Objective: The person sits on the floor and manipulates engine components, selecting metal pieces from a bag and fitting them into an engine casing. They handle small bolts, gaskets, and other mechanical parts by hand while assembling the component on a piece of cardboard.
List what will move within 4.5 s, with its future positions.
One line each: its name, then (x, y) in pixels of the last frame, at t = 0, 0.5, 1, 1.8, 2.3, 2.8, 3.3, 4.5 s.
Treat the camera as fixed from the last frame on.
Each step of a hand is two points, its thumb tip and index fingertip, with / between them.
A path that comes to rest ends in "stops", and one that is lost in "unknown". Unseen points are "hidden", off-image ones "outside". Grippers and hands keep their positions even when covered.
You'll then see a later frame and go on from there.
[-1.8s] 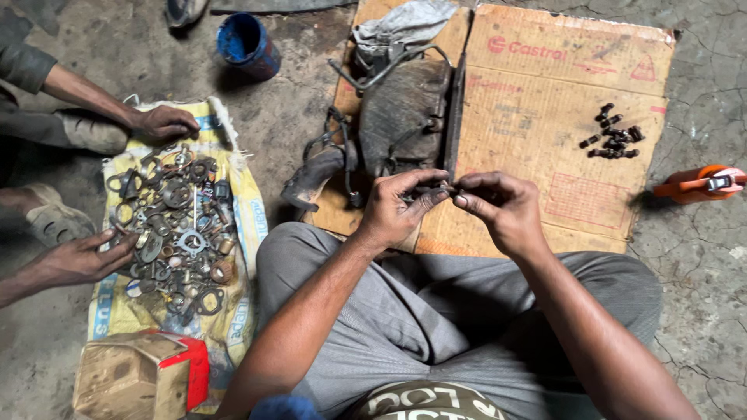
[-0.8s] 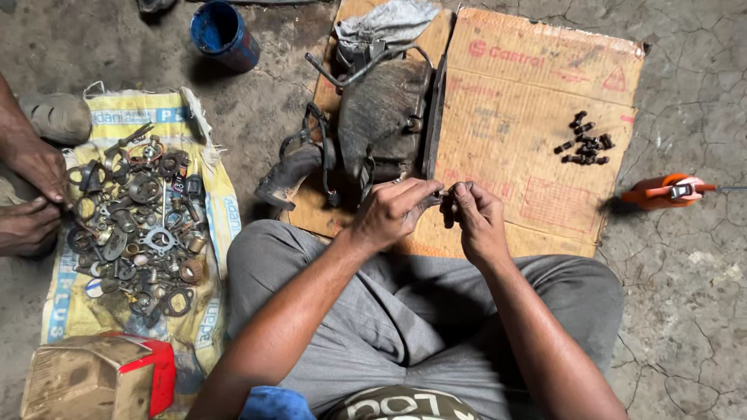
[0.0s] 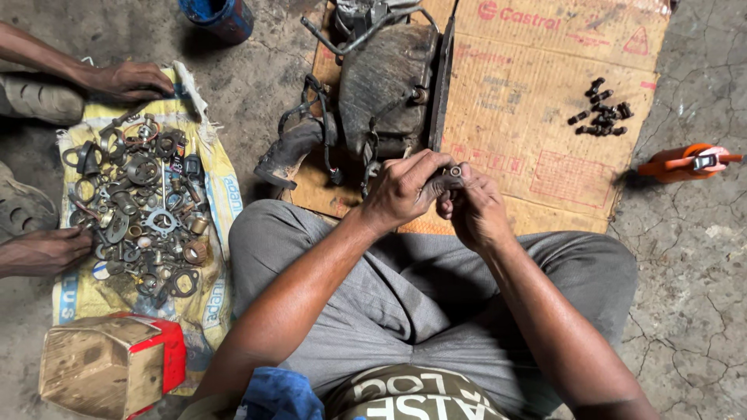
steel hex bolt: (455, 173) hidden hidden (455, 259) (455, 255) (460, 253) (456, 255) (458, 260)
left hand: (455, 180)/(448, 161) (446, 203)/(454, 182) (447, 330)/(424, 306) (437, 248)/(439, 279) (437, 244)/(442, 275) (419, 229)/(437, 264) (422, 235)/(436, 270) (450, 271)/(455, 254)
right hand: (469, 166)/(450, 181) (466, 195)/(450, 218) (461, 326)/(462, 346) (469, 269)/(468, 243) (465, 268)/(470, 254) (473, 265)/(478, 246) (469, 266)/(473, 249) (471, 266)/(472, 251)

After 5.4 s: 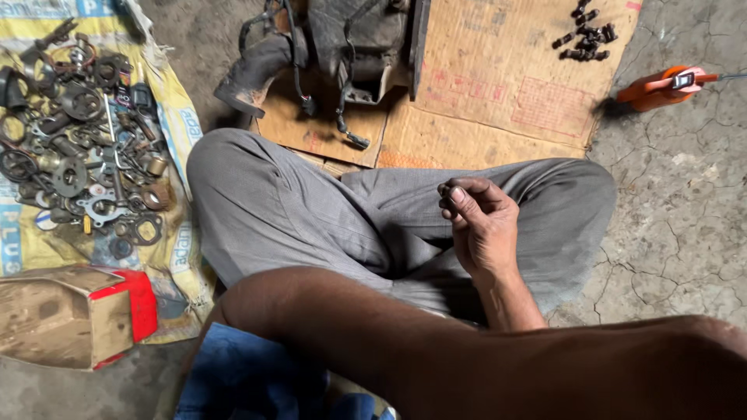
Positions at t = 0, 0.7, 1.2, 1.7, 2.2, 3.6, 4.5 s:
small dark threaded sleeve: (446, 192) (447, 183) (416, 169) (361, 157) (307, 107) (240, 194) (235, 193)
left hand: (629, 362)/(641, 329) (606, 317)/(620, 285) (509, 257)/(523, 229) (422, 183)/(435, 156) (276, 152)/(279, 130) (149, 174)/(130, 156) (113, 153)/(119, 151)
right hand: (458, 196)/(456, 188) (449, 189)/(450, 179) (427, 170)/(425, 165) (378, 151)/(375, 144) (314, 92)/(313, 90) (245, 183)/(237, 186) (239, 185)/(231, 185)

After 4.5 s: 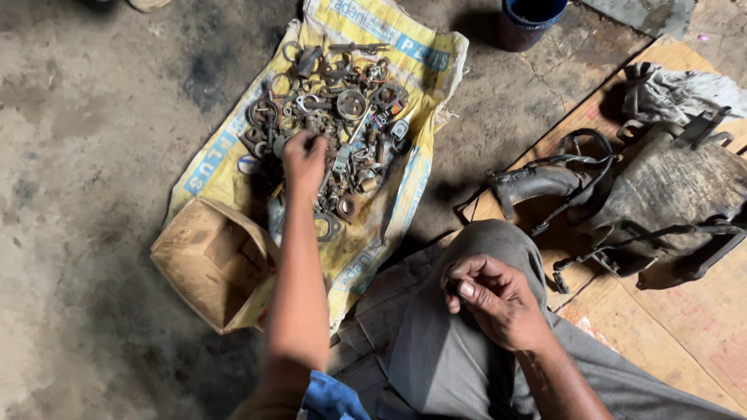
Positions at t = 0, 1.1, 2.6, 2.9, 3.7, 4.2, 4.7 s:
steel hex bolt: hidden (597, 301) (671, 368) (653, 365) (634, 358) (635, 369) (626, 370)
bolt with rusty shank: hidden hidden hidden (674, 356) (636, 336) (639, 349) (635, 351)
left hand: (325, 136)/(327, 135) (591, 295)/(609, 289) (655, 374)/(679, 359) (653, 375)/(673, 361) (626, 348)/(619, 325) (629, 363)/(627, 336) (627, 365)/(625, 339)
right hand: (464, 284)/(452, 275) (630, 320)/(592, 305) (702, 390)/(675, 350) (653, 371)/(646, 343) (638, 373)/(643, 352) (627, 387)/(663, 371) (619, 383)/(632, 371)

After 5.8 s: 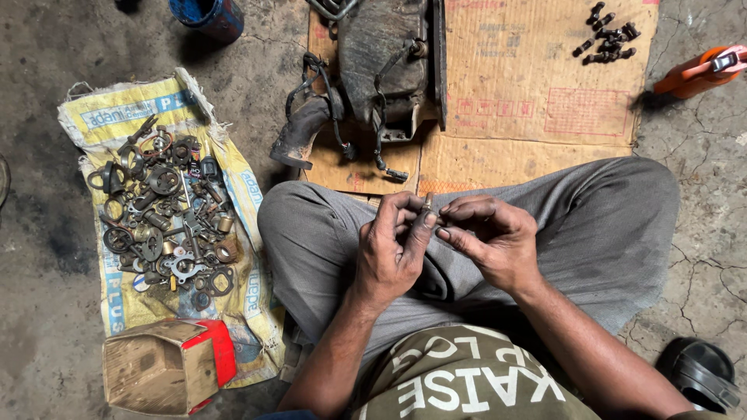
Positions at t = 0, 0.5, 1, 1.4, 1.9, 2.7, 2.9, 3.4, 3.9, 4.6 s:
bolt with rusty shank: (427, 204) (424, 206) (428, 206) (435, 209) (437, 208) (431, 206) (433, 209) (403, 207) (397, 218) hidden
left hand: (431, 218)/(420, 201) (429, 219)/(417, 203) (433, 221)/(421, 205) (439, 227)/(428, 208) (440, 225)/(428, 207) (426, 225)/(421, 208) (426, 227)/(421, 208) (396, 224)/(393, 204) (393, 232)/(389, 217) (370, 286)/(352, 268)
right hand: (448, 234)/(454, 215) (449, 237)/(453, 218) (450, 234)/(450, 221) (460, 230)/(459, 228) (458, 241)/(460, 230) (450, 231)/(452, 216) (448, 233)/(450, 216) (453, 221)/(447, 200) (447, 223)/(441, 209) (378, 233)/(367, 230)

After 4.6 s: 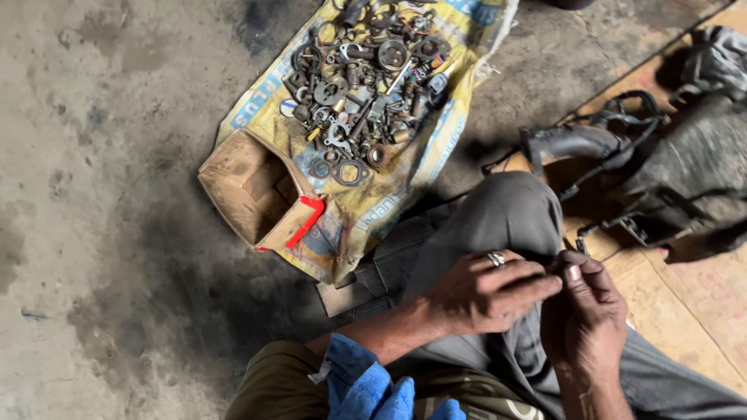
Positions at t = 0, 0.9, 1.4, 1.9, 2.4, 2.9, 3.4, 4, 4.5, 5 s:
left hand: (536, 301)/(558, 282) (348, 129)/(335, 94) (339, 156)/(338, 150) (384, 132)/(361, 119) (363, 124)/(341, 113) (379, 175)/(365, 154) (344, 150)/(338, 133) (340, 125)/(310, 113) (365, 96)/(354, 103) (384, 92)/(374, 75)
right hand: (577, 269)/(568, 255) (581, 252)/(575, 246) (583, 241)/(578, 237) (587, 238)/(581, 237) (590, 236)/(583, 234) (589, 238)/(584, 237) (587, 239)/(583, 235) (595, 244)/(588, 241) (602, 253)/(596, 247) (632, 275)/(622, 265)

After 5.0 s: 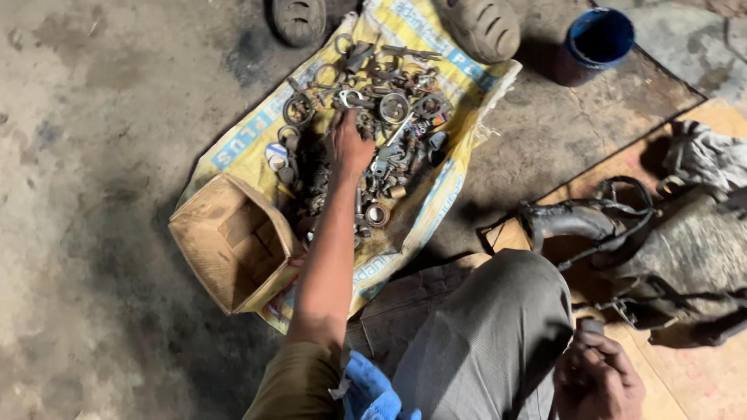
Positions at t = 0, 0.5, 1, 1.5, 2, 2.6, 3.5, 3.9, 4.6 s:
dark piece of sandpaper: (591, 328) (591, 328) (591, 328) (604, 362) outside outside outside outside outside
left hand: (367, 131)/(358, 112) (396, 159)/(380, 137) (408, 185)/(404, 176) (601, 310)/(610, 297) (635, 393)/(657, 358) outside/(672, 392) (647, 382)/(643, 374) (631, 348)/(654, 345) (662, 358)/(687, 351)
right hand: (591, 355)/(584, 343) (681, 400)/(689, 381) (596, 338)/(627, 334) (573, 353)/(579, 348) (608, 396)/(615, 350) (622, 406)/(628, 362) outside/(627, 358) (632, 392)/(628, 371) (617, 389)/(637, 369)

